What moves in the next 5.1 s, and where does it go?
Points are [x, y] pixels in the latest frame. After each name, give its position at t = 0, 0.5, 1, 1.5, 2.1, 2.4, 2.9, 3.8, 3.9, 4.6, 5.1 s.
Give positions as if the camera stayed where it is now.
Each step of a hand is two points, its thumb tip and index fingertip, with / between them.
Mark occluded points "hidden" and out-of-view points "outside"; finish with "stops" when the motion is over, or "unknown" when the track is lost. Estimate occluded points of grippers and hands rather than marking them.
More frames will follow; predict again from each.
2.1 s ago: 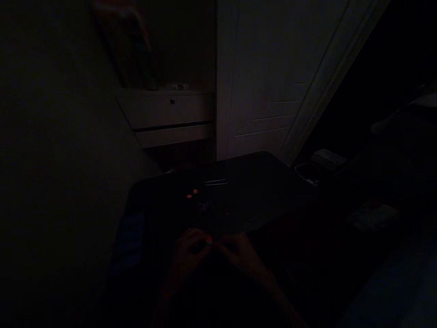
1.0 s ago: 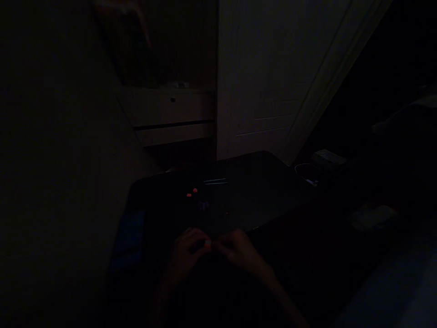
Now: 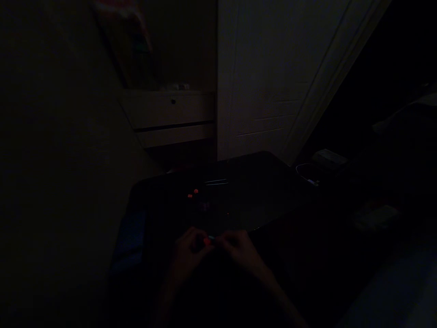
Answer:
right hand: [216, 238]/[214, 246] [214, 241]/[213, 248] [215, 242]/[214, 252] [215, 248]/[216, 257] [216, 247]/[215, 252] [216, 247]/[216, 252] [212, 246]/[212, 252] [215, 245]/[215, 252] [215, 245]/[217, 251] [215, 243]/[215, 249] [213, 244]/[212, 248]

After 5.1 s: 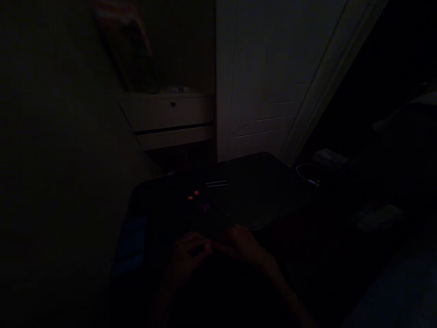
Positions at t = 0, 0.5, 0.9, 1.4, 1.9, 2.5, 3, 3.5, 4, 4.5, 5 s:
right hand: [214, 246]/[213, 250] [217, 246]/[217, 251] [213, 249]/[213, 254] [213, 244]/[216, 250] [217, 243]/[217, 248] [215, 243]/[216, 251] [215, 245]/[217, 256] [215, 250]/[217, 259] [216, 252]/[217, 258] [213, 246]/[214, 251] [217, 238]/[216, 244]

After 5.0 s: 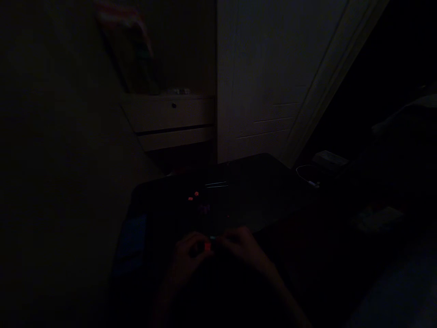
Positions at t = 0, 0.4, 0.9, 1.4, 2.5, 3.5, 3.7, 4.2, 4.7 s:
small red-handled metal tool: [217, 240] [217, 241] [217, 244] [219, 246] [217, 245] [218, 250] [217, 247] [218, 251] [217, 246]
right hand: [217, 239]/[216, 245] [217, 240]/[215, 247] [220, 244]/[217, 255] [219, 247]/[217, 256] [217, 245]/[217, 257] [214, 253]/[216, 265] [215, 248]/[217, 260] [216, 252]/[221, 265] [216, 246]/[219, 258]

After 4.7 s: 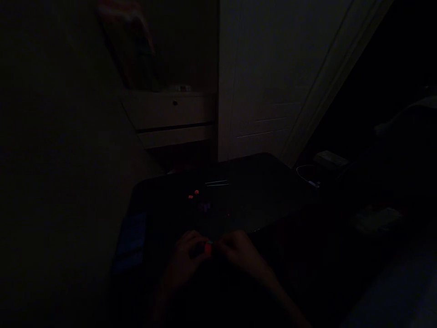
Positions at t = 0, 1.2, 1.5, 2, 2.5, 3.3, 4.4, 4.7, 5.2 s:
right hand: [217, 244]/[219, 257] [214, 243]/[214, 249] [212, 247]/[214, 251] [212, 252]/[215, 258] [218, 243]/[219, 253] [216, 253]/[220, 262] [218, 255]/[219, 260] [224, 252]/[225, 259] [219, 244]/[218, 254]

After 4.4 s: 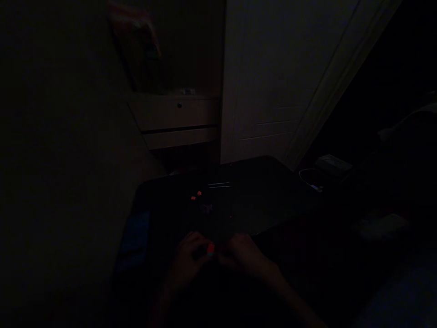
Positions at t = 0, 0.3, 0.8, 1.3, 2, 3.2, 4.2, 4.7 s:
left hand: [211, 253]/[214, 247] [213, 250]/[214, 245] [214, 245]/[214, 241] stops
right hand: [220, 257]/[220, 262] [225, 254]/[226, 261] [220, 246]/[220, 256] [222, 243]/[223, 255] [223, 247]/[222, 256] [226, 249]/[228, 256] [225, 246]/[228, 251] [223, 246]/[227, 253]

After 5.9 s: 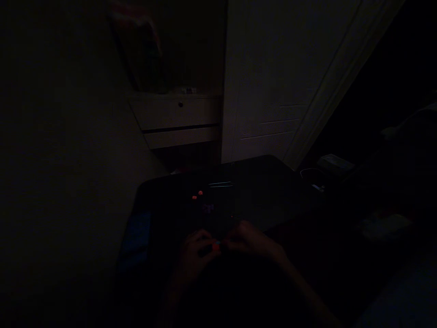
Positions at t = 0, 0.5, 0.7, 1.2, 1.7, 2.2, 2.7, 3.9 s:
small orange and black plastic part: [216, 247] [215, 247] [215, 247] [216, 247] [215, 246] [214, 244] [212, 245] [201, 247]
small red-handled metal tool: [225, 241] [225, 242] [224, 241] [226, 242] [226, 241] [226, 240] [224, 245] [213, 248]
left hand: [219, 249]/[220, 245] [219, 248]/[220, 246] [219, 249]/[220, 247] [219, 248]/[220, 246] [219, 249]/[219, 246] [218, 245]/[219, 242] [215, 247]/[217, 241] [203, 247]/[200, 245]
right hand: [225, 245]/[228, 250] [223, 245]/[227, 251] [222, 245]/[229, 251] [225, 246]/[228, 253] [229, 243]/[230, 250] [228, 241]/[230, 250] [225, 245]/[224, 254] [214, 249]/[213, 260]

